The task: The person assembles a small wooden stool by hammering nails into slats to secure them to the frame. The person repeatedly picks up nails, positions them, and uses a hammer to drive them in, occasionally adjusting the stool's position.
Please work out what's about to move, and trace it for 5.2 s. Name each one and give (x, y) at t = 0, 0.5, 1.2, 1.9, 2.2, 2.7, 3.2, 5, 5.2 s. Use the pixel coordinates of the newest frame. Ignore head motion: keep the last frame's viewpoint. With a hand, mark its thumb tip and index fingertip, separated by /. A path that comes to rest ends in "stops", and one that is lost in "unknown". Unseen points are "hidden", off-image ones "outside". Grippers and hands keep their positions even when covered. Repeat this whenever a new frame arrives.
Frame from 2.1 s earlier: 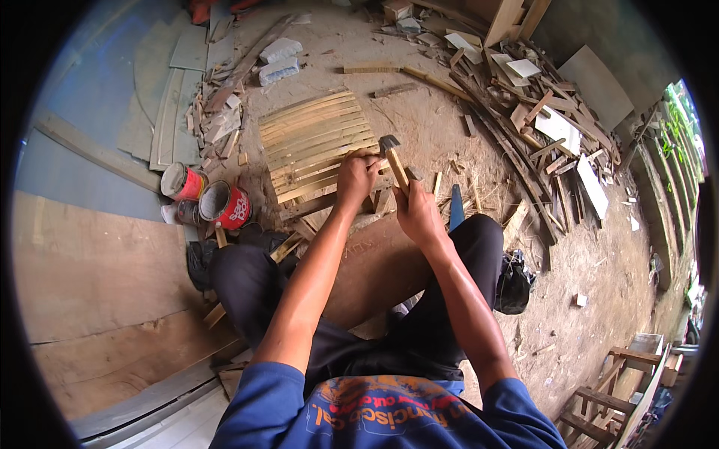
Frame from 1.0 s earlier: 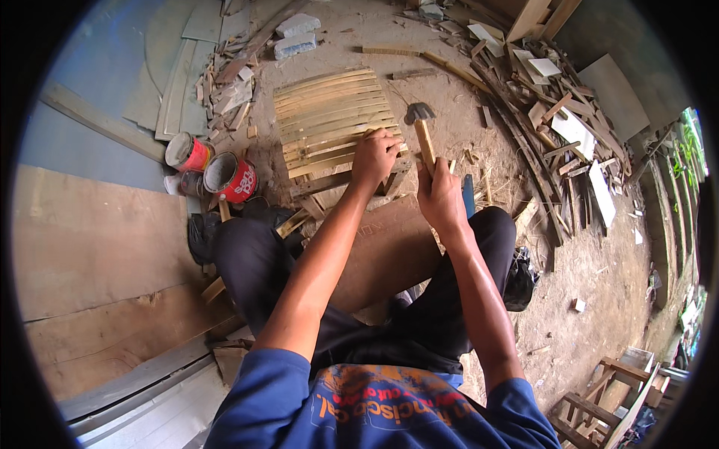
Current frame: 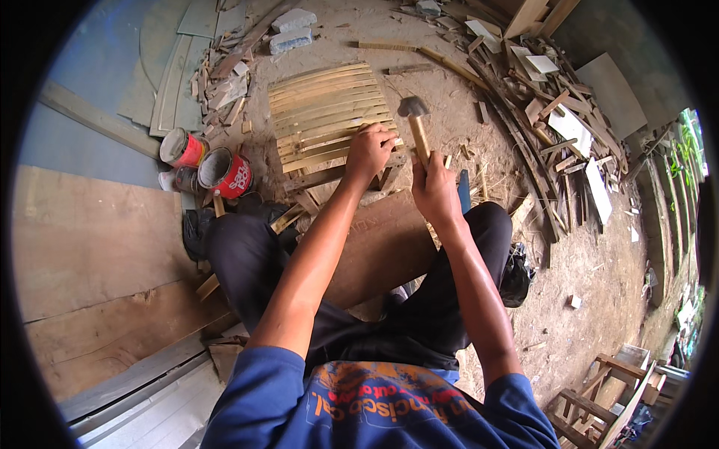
claw hammer with wooden handle: (419, 134) (424, 137) (415, 135) (418, 149) (421, 149) (419, 143) (420, 146) (420, 127) (416, 147)
left hand: (396, 140)/(395, 134) (395, 142)/(393, 138) (388, 147)/(387, 144) stops
right hand: (416, 162)/(427, 169) (420, 167)/(430, 175) (415, 163)/(425, 168) (417, 176)/(427, 182) (419, 177)/(428, 183) (419, 170)/(428, 177) (419, 173)/(430, 180) (418, 159)/(428, 165) (415, 167)/(427, 173)

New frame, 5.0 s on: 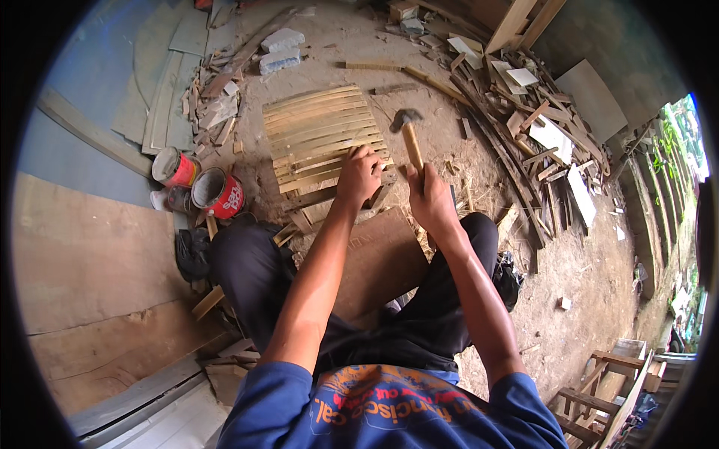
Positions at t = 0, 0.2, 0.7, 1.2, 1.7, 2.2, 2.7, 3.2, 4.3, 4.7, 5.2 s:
claw hammer with wooden handle: (411, 141) (408, 160) (416, 137) (406, 147) (422, 151) (411, 158) (422, 135) (420, 159) (421, 148) (407, 164) (513, 143)
left hand: (380, 165)/(380, 162) (381, 164)/(381, 161) (381, 159)/(380, 158) (381, 159)/(379, 157) (381, 161)/(380, 159) (355, 176)/(365, 143) (350, 177)/(365, 142) (352, 174)/(370, 143) (349, 178)/(366, 141) (348, 179)/(366, 142) (365, 184)/(366, 140)
right hand: (411, 172)/(420, 177) (407, 180)/(418, 185) (413, 171)/(422, 175) (409, 178)/(418, 178) (423, 177)/(431, 182) (412, 183)/(418, 191) (415, 170)/(422, 178) (417, 190)/(421, 194) (413, 178)/(418, 191) (412, 182)/(419, 193) (506, 167)/(481, 179)

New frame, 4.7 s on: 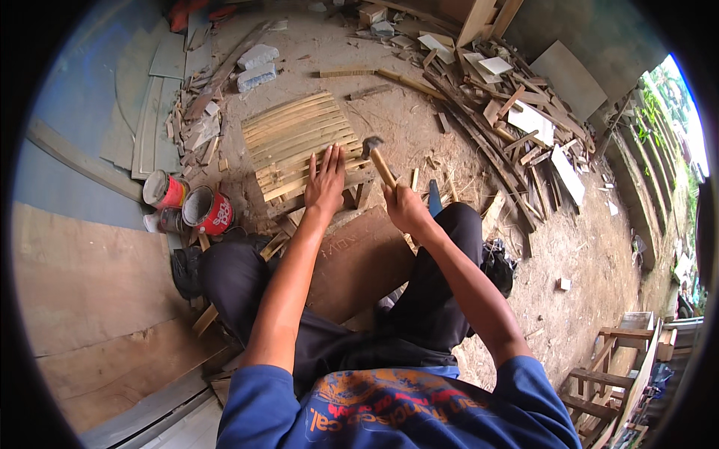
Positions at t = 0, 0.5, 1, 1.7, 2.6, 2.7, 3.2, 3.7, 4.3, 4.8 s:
claw hammer with wooden handle: (381, 166) (479, 130) (458, 319) (443, 344) (443, 344) (443, 344) (443, 344) (443, 344) (433, 338) (521, 231)
small metal nail: hidden hidden hidden hidden hidden hidden (464, 302) (479, 295) (489, 254) (247, 169)
left hand: (329, 188)/(342, 150) (345, 191)/(342, 148) (509, 245)/(509, 246) (457, 260)/(454, 255) (452, 267)/(447, 259) (450, 268)/(445, 259) (461, 278)/(466, 268) (475, 294)/(487, 287) (481, 257)/(486, 242) (246, 168)/(247, 168)
right hand: (388, 183)/(397, 193) (476, 155)/(455, 171) (447, 333)/(453, 341) (451, 311)/(457, 310) (452, 316)/(454, 313) (453, 316)/(454, 314) (466, 304)/(463, 302) (483, 300)/(488, 292) (426, 342)/(436, 337) (515, 225)/(512, 225)

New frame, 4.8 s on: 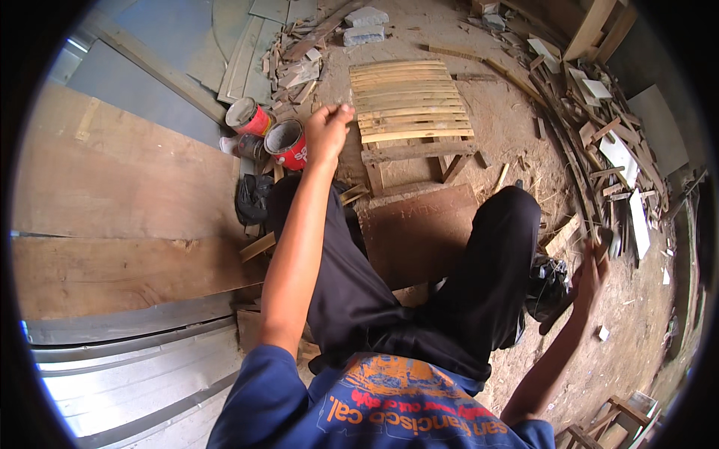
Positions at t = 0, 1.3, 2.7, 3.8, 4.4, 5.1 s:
claw hammer with wooden handle: (595, 249) (399, 158) (403, 156) (404, 156) (423, 151) (433, 219)
small metal nail: (348, 108) (364, 153) (364, 138) stops
left hand: (347, 106)/(348, 108) (368, 155)/(363, 164) (364, 137)/(362, 136) stops
right hand: (589, 244)/(586, 244) (419, 170)/(410, 146) (419, 165)/(414, 146) (419, 165)/(413, 146) (419, 160)/(421, 150) (433, 234)/(434, 222)

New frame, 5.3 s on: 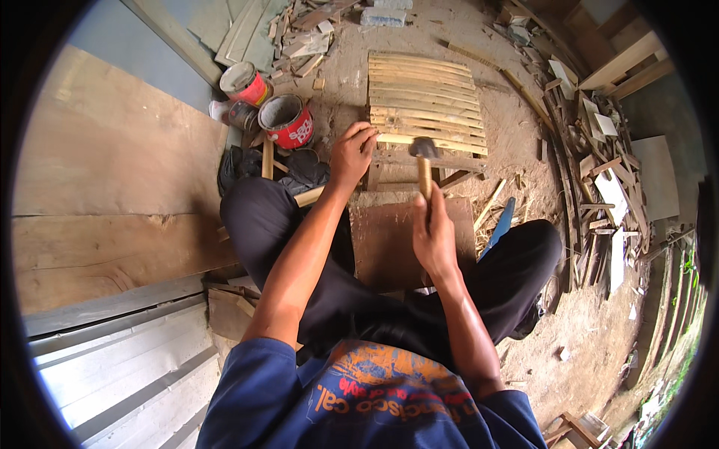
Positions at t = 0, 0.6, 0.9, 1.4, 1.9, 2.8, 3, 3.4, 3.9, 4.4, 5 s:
claw hammer with wooden handle: (425, 177) (381, 140) (383, 136) (381, 147) (382, 157) (348, 145) (349, 162) (345, 165) (344, 164) (343, 164) (365, 173)
left hand: (375, 136)/(374, 129) (378, 135)/(377, 129) (377, 136)/(377, 129) (377, 136)/(376, 130) (376, 136)/(377, 131) (376, 130)/(376, 147) (379, 129)/(377, 148) (378, 129)/(379, 146) (376, 131)/(377, 138) (367, 134)/(379, 144) (369, 149)/(378, 154)
right hand: (420, 198)/(427, 183) (395, 161)/(403, 155) (397, 158)/(404, 154) (396, 162)/(403, 166) (409, 163)/(416, 158) (401, 159)/(410, 153) (396, 169)/(406, 163) (397, 170)/(404, 160) (401, 171)/(409, 167) (400, 168)/(408, 158) (398, 172)/(407, 173)

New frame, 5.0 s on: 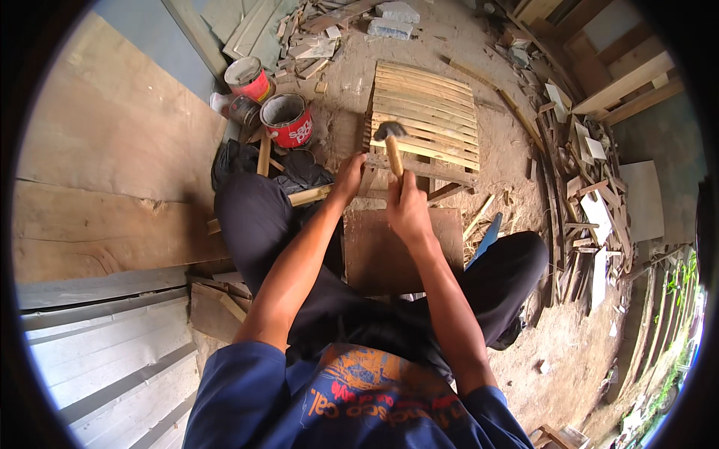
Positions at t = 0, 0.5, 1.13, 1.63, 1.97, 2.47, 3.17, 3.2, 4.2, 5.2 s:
claw hammer with wooden handle: (393, 154) (399, 139) (397, 143) (496, 155) (583, 300) (431, 338) (424, 357) (424, 357) (424, 357) hidden
bamboo slat: (479, 217) (479, 217) (479, 217) (479, 217) (479, 217) (479, 217) (479, 217) (479, 217) (465, 210) (411, 148)
left hand: (364, 149)/(372, 155) (377, 163)/(373, 154) (372, 165)/(370, 156) (381, 152)/(365, 127) (418, 161)/(421, 156) (523, 299)/(525, 300) (509, 209)/(510, 207) (499, 195)/(502, 193) (386, 124)/(380, 123) (366, 138)/(358, 133)
right hand: (394, 172)/(402, 174) (397, 168)/(407, 167) (393, 166)/(404, 168) (480, 182)/(467, 187) (566, 304)/(555, 300) (422, 345)/(425, 353) (499, 275)/(500, 276) (513, 268)/(513, 268) (463, 225)/(466, 230) (465, 158)/(465, 156)

